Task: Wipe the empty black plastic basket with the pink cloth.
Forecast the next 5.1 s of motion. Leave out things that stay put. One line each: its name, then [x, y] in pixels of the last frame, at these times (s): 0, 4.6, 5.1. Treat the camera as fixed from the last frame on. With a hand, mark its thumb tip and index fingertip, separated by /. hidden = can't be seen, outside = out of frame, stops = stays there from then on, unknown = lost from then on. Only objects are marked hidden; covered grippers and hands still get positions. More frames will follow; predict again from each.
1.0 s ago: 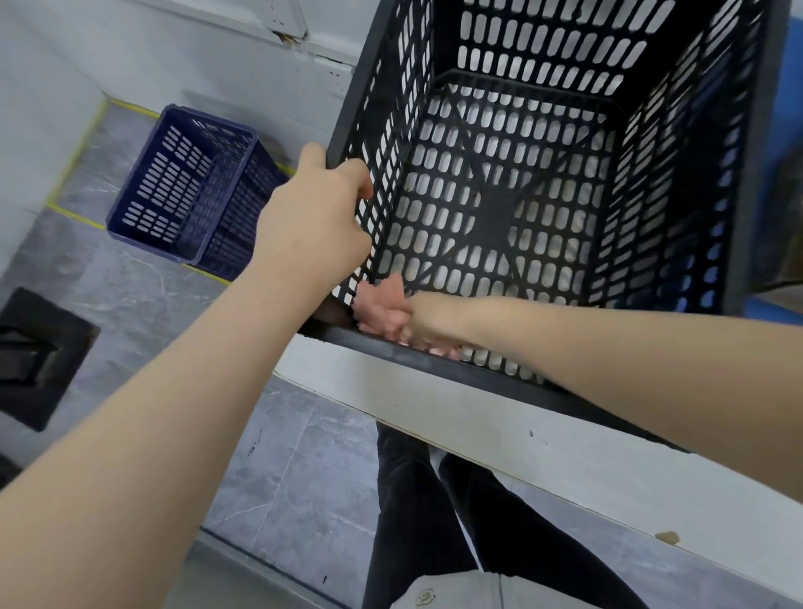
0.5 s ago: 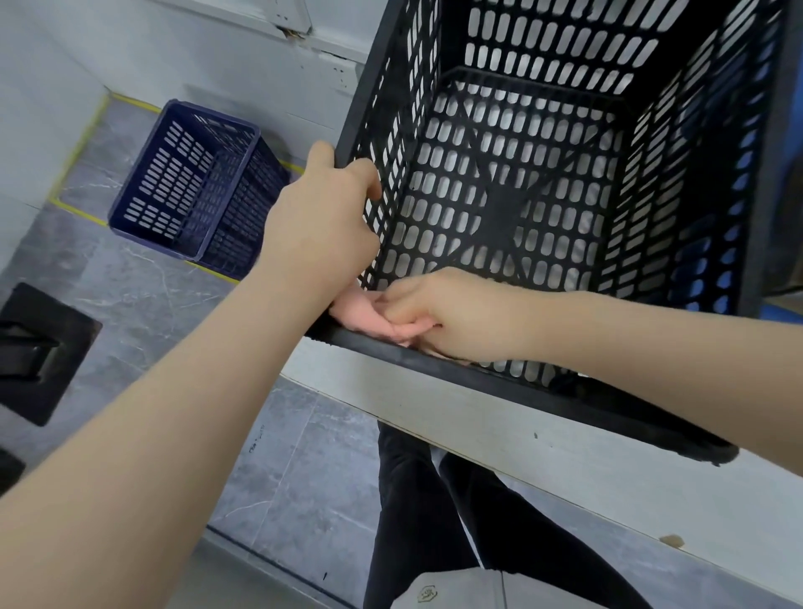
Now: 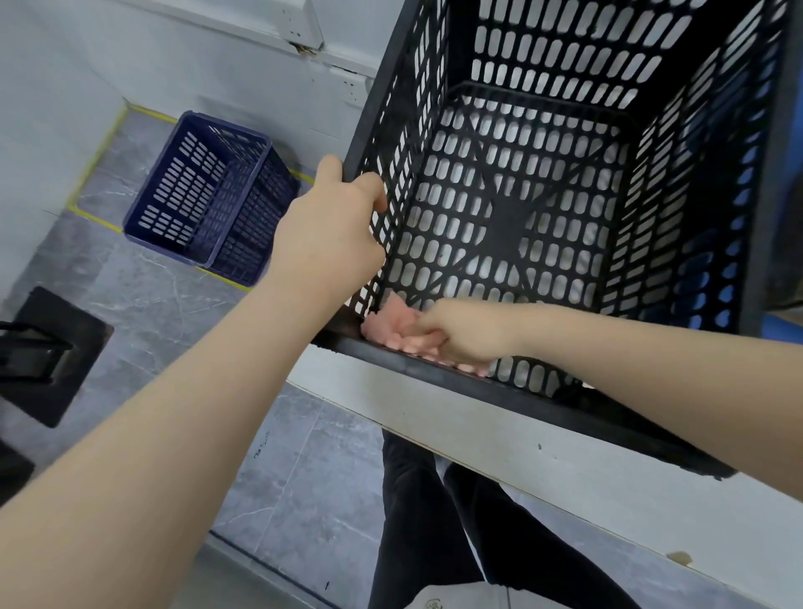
pink cloth: [399, 326] outside [430, 61]
black plastic basket: [537, 203] [546, 149] [542, 150]
right hand: [423, 345]/[410, 361] [426, 76]/outside unknown

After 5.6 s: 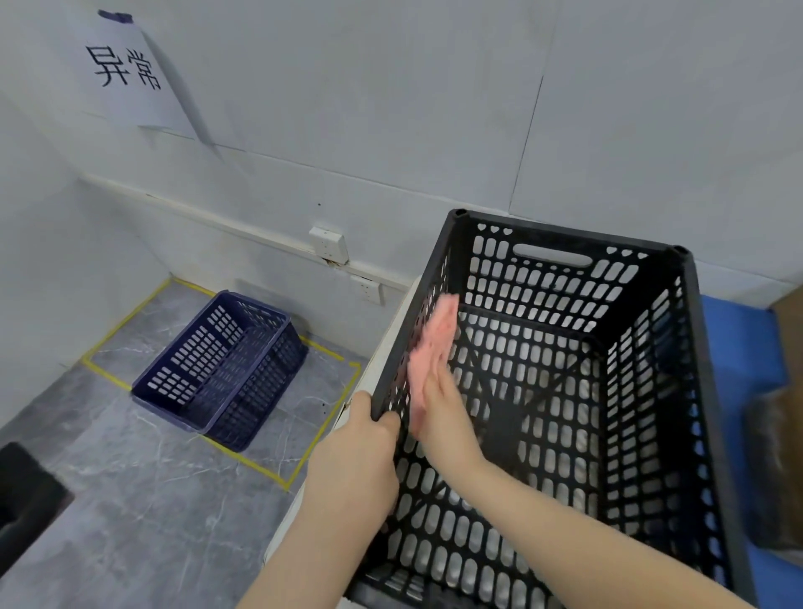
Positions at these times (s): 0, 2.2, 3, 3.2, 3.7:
pink cloth: [432, 349] [403, 486] [343, 448] [394, 506] [449, 430]
black plastic basket: [533, 414] [535, 438] [542, 448] [537, 444] [546, 444]
left hand: [371, 446]/[383, 435] [406, 572]/[381, 567] outside outside [493, 528]/[471, 479]
right hand: [419, 397]/[422, 352] [415, 542]/[387, 509] [394, 499]/[347, 492] [440, 550]/[407, 534] [471, 429]/[447, 431]

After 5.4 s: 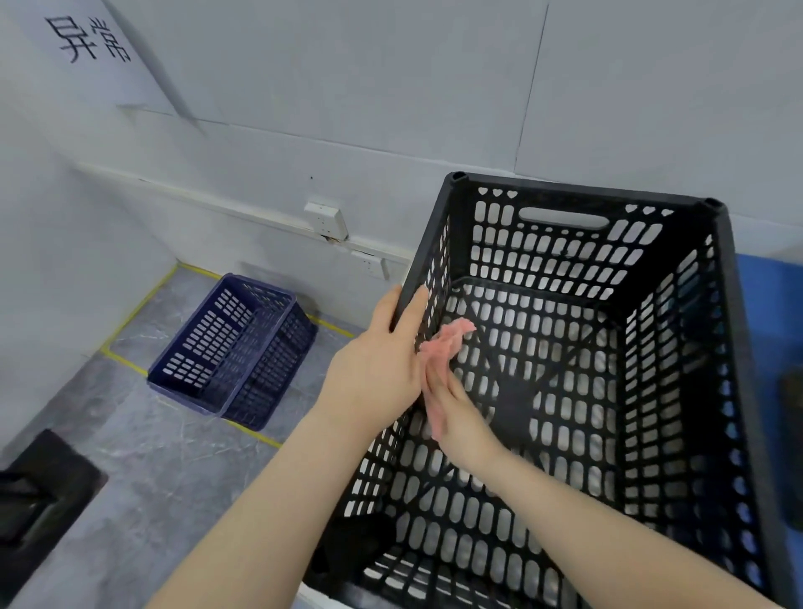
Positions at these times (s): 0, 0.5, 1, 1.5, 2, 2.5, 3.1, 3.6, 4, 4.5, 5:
pink cloth: [439, 358] [437, 298] [428, 392] [420, 430] [389, 505] [410, 500] [492, 368] [459, 266] [454, 316] [446, 360] [436, 369]
black plastic basket: [540, 396] [545, 402] [541, 409] [541, 411] [541, 408] [541, 410] [535, 414] [532, 396] [528, 396] [532, 402] [537, 404]
left hand: [422, 346]/[422, 284] [412, 345]/[413, 285] [416, 343]/[420, 292] [426, 346]/[420, 300] [425, 351]/[425, 301] [423, 354]/[430, 308] [414, 361]/[435, 311] [417, 360]/[439, 315] [414, 363]/[438, 312] [429, 348]/[431, 320] [430, 344]/[433, 312]
right hand: [406, 402]/[402, 362] [451, 354]/[413, 298] [430, 436]/[417, 400] [426, 487]/[440, 420] [390, 532]/[353, 491] [419, 540]/[379, 518] [519, 339]/[506, 329] [444, 317]/[451, 275] [450, 309]/[437, 299] [429, 433]/[418, 373] [411, 468]/[382, 391]

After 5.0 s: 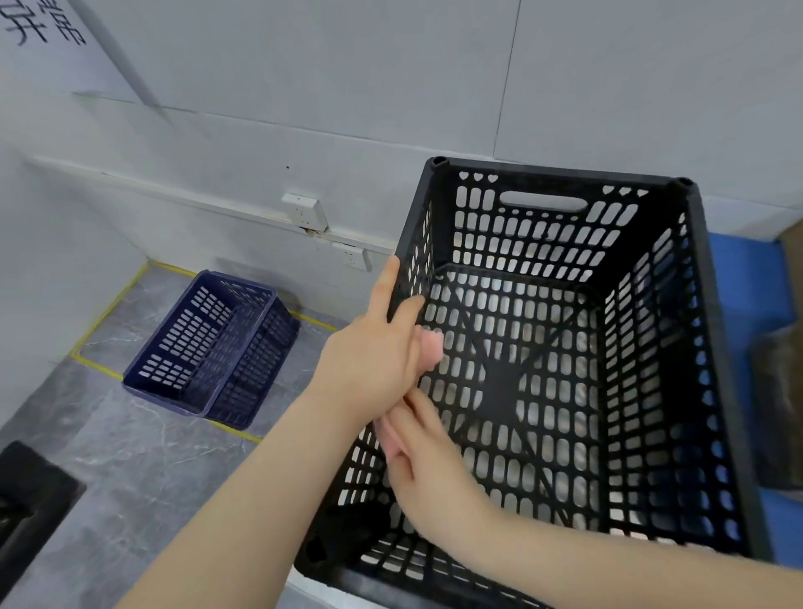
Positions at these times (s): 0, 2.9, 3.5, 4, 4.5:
pink cloth: [424, 354] [514, 236] [490, 263] [466, 356] [425, 457]
black plastic basket: [524, 383] [508, 365] [500, 345] [518, 353] [522, 351]
left hand: [418, 328]/[419, 297] [419, 325]/[411, 323] [416, 331]/[411, 335] [419, 328]/[413, 321] [415, 331]/[411, 323]
right hand: [403, 453]/[371, 378] [497, 261]/[504, 233] [459, 285]/[449, 262] [438, 416]/[408, 401] [443, 439]/[420, 444]

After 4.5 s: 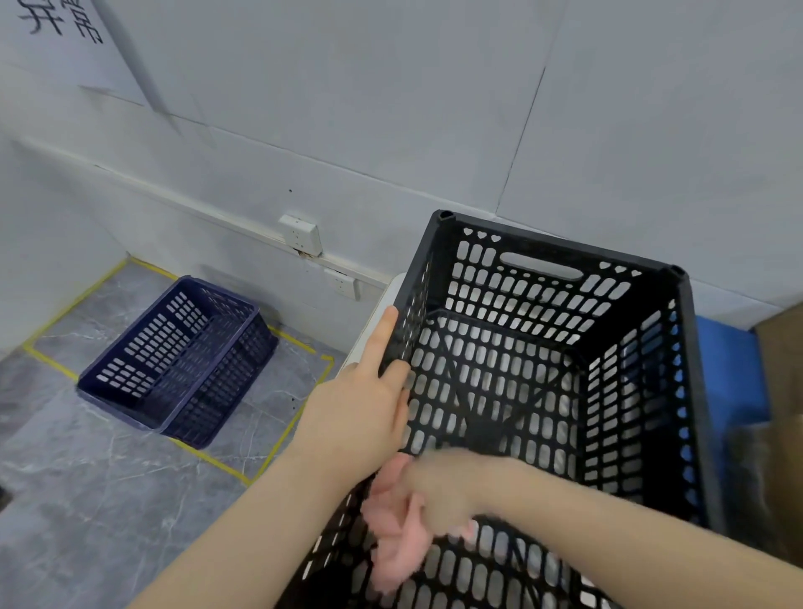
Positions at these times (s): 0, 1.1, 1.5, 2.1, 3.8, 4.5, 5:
pink cloth: [398, 521] [467, 336] hidden hidden hidden [496, 382] [478, 553]
black plastic basket: [512, 424] [522, 400] hidden hidden hidden [512, 422] [501, 444]
right hand: [419, 503]/[394, 505] [462, 384]/[435, 339] unknown

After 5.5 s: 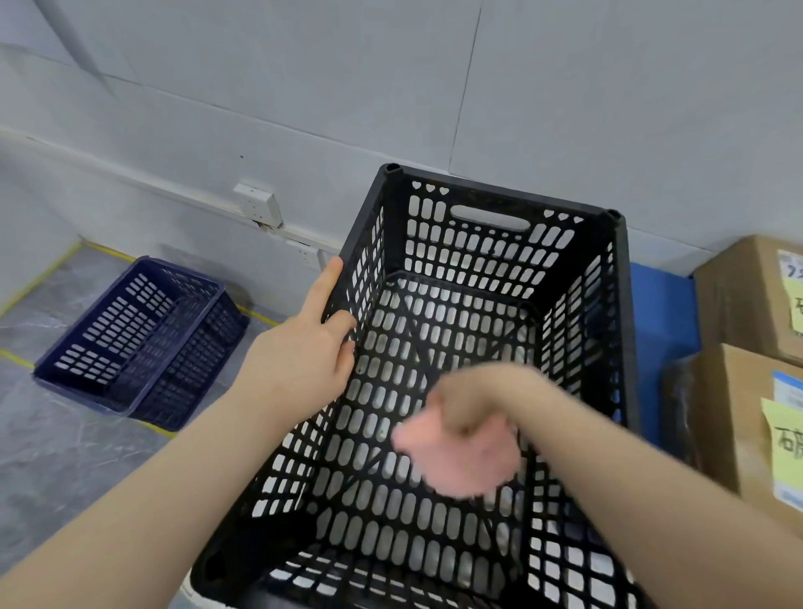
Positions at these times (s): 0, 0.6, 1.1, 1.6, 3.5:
pink cloth: [459, 452] [481, 300] [459, 436] hidden hidden
black plastic basket: [445, 392] [450, 380] [449, 395] [451, 395] [470, 422]
left hand: [348, 339]/[344, 334] [347, 344]/[346, 337] [347, 342]/[342, 335] [343, 340]/[340, 337] [346, 353]/[363, 344]
right hand: [438, 437]/[427, 430] [501, 325]/[483, 288] [456, 435]/[443, 413] unknown

